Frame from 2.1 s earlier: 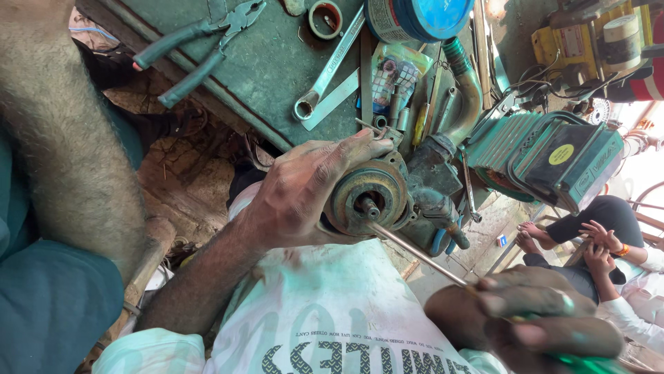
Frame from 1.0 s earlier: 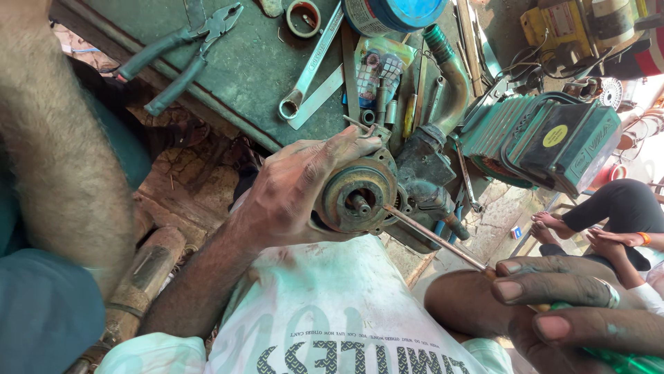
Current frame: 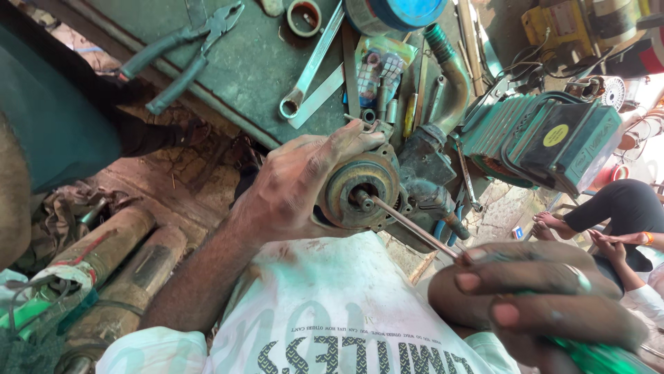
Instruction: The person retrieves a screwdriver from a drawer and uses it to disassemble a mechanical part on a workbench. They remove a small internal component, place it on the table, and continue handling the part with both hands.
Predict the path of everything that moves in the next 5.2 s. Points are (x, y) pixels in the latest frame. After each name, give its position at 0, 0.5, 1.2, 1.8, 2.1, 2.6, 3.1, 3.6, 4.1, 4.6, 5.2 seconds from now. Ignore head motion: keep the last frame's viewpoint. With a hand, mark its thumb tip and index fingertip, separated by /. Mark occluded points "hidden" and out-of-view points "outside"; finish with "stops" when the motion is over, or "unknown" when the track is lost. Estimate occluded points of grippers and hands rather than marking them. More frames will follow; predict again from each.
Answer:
green-handled screwdriver: (488, 280) (510, 275) (492, 262) (481, 259) (463, 266) (454, 255) (509, 290) (535, 287) (483, 165) (413, 144) (408, 115)
round metal pump housing with long bolts: (360, 190) (358, 190) (358, 192) (361, 196) (368, 198) (369, 193) (367, 198) (360, 196) (322, 172) (301, 165) (258, 156)
silver rotor with shaft: (363, 199) (361, 199) (363, 203) (369, 206) (375, 210) (375, 205) (373, 208) (363, 203) (315, 180) (285, 176) (232, 161)
left hand: (375, 226)/(353, 125) (368, 226)/(350, 123) (373, 230)/(353, 128) (375, 201)/(360, 130) (370, 199)/(368, 142) (371, 181)/(371, 130) (383, 219)/(366, 135) (373, 228)/(361, 142) (340, 211)/(331, 129) (323, 210)/(305, 123) (281, 189)/(234, 110)
right hand: (552, 344)/(521, 297) (544, 337)/(537, 291) (532, 310)/(525, 276) (579, 325)/(602, 330) (543, 329)/(600, 348) (559, 365)/(584, 364) outside/(633, 373) outside (456, 163)/(461, 163) (380, 190)/(374, 185) (389, 164)/(379, 150)

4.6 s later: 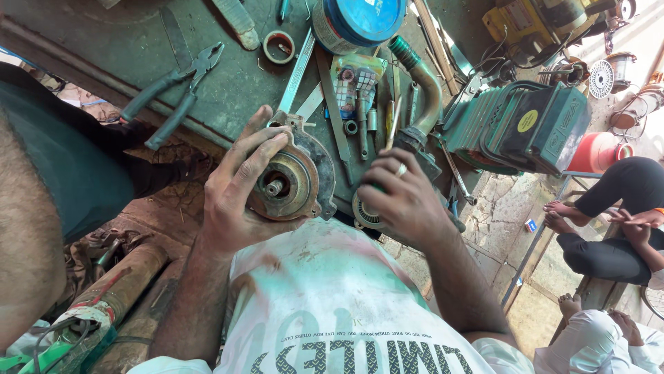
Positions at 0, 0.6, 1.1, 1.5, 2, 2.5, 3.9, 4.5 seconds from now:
green-handled screwdriver: (390, 145) (382, 114) stops
round metal pump housing with long bolts: (287, 177) (248, 174) (269, 164) (325, 181) (374, 162) (313, 156) (308, 159) (301, 152)
silver rotor with shaft: (274, 188) (225, 181) (330, 196) (367, 217) (453, 180) (345, 141) (345, 148) (310, 149)
left hand: (314, 217)/(285, 139) (273, 201)/(222, 135) (234, 183)/(257, 113) (283, 165)/(330, 157) (247, 163)/(287, 164) (261, 170)/(260, 142) (325, 196)/(304, 147) (327, 170)/(290, 106)
right hand: (371, 194)/(364, 190) (375, 168)/(363, 156) (357, 232)/(366, 178) (337, 235)/(367, 200) (411, 178)/(450, 158) (316, 149)/(336, 119) (311, 164)/(326, 138) (314, 178)/(289, 135)

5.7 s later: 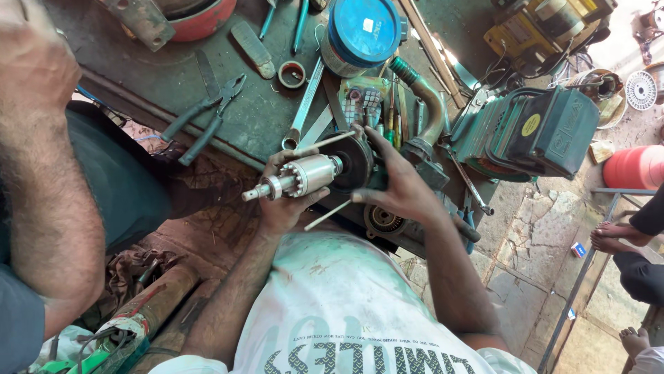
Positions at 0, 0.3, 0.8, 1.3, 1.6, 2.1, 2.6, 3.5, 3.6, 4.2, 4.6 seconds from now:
round metal pump housing with long bolts: (351, 161) (345, 165) (351, 165) (343, 160) (340, 155) (334, 140) (318, 153) (327, 166) (325, 167) (326, 168) (336, 173)
silver rotor with shaft: (308, 175) (311, 185) (313, 179) (303, 182) (309, 174) (306, 160) (279, 168) (287, 183) (289, 181) (287, 192) (290, 197)
silver ring wrench: (306, 101) (306, 101) (290, 73) (288, 81) stops
left hand: (327, 194)/(300, 155) (327, 206)/(301, 158) (279, 159)/(288, 130) (270, 205)/(272, 180) (299, 200)/(297, 159) (306, 180)/(314, 139) (284, 189)/(294, 144) (287, 198)/(300, 161) (287, 191)/(303, 155) (289, 207)/(294, 161) (290, 219)/(293, 173)
right hand: (354, 195)/(368, 127) (347, 150)/(347, 133) (348, 146)/(351, 132) (337, 146)/(348, 126) (324, 145)/(343, 122) (343, 123)/(349, 107) (335, 189)/(356, 134) (331, 147)/(329, 137) (332, 146)/(329, 137) (322, 147)/(328, 141) (335, 146)/(333, 142)

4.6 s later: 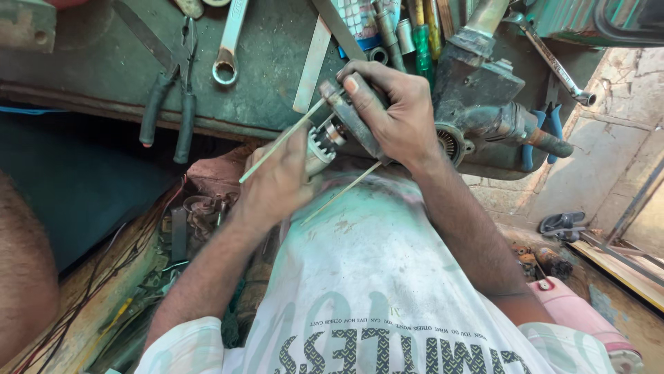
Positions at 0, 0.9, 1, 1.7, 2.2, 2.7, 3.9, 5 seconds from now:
round metal pump housing with long bolts: (358, 116) (369, 103) (369, 105) (375, 116) (344, 120) (342, 111) (286, 160) (279, 196)
silver rotor with shaft: (313, 152) (290, 206) (281, 204) (249, 91) (277, 54) (269, 53) stops
left hand: (321, 175)/(307, 121) (290, 232)/(285, 178) (291, 228)/(280, 178) (266, 123)/(235, 64) (279, 89)/(262, 22) (281, 143)/(247, 81) (238, 209)/(271, 114) (235, 252)/(264, 175)
right hand: (348, 81)/(344, 71) (369, 59)/(357, 58) (374, 59)/(361, 57) (394, 68)/(378, 65) (372, 64)/(343, 67) (374, 68)/(348, 69) (510, 200)/(364, 120) (376, 233)/(353, 161)

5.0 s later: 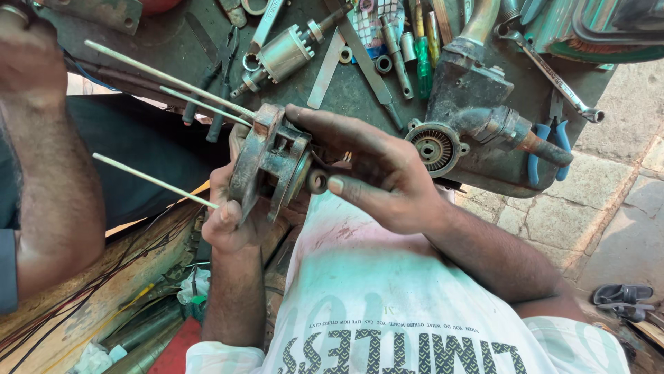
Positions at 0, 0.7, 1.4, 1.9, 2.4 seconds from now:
round metal pump housing with long bolts: (270, 164) (219, 146) (267, 170) (338, 104) (353, 90)
left hand: (222, 205)/(264, 150) (176, 204)/(217, 130) (220, 213)/(254, 147) (379, 128)/(342, 113) (376, 139)/(340, 111)
right hand: (335, 188)/(320, 119) (400, 96)/(392, 80) (370, 178)/(381, 123) (483, 197)/(497, 141) (486, 203)/(479, 166)

